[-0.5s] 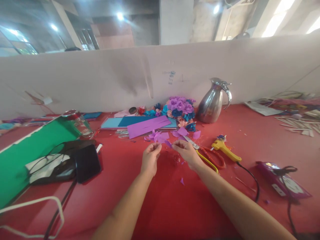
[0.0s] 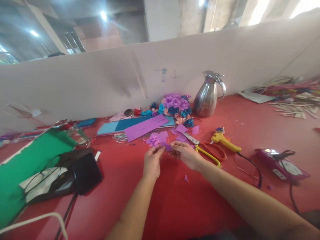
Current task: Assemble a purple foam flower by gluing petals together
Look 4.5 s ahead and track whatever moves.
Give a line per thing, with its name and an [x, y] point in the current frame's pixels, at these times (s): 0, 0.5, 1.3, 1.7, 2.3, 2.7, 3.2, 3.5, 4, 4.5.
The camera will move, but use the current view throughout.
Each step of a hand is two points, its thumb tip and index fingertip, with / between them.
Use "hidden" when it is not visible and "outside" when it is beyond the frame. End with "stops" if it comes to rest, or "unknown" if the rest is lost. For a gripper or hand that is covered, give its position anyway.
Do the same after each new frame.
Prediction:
purple foam flower: [154, 140] [155, 139] [160, 137] [160, 137] [164, 137] [165, 137] [165, 138] [167, 138] stops
purple foam petal: [167, 147] [168, 145] [173, 141] [171, 144] [168, 148] [167, 146] [166, 147] [169, 145] stops
left hand: [167, 147]/[164, 146] [166, 147]/[164, 145] [163, 145]/[165, 148] [164, 145]/[166, 147] [167, 147]/[170, 148] [168, 148]/[171, 149] [168, 148]/[172, 148] stops

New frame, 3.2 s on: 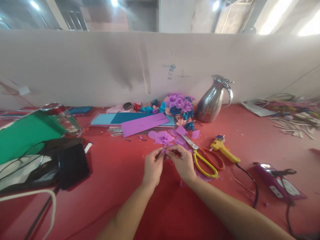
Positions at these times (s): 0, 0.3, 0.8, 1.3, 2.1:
right hand: [166, 150]/[167, 152] [169, 148]/[170, 149] [171, 147]/[173, 148] [172, 147]/[172, 148] [178, 143]/[171, 147]

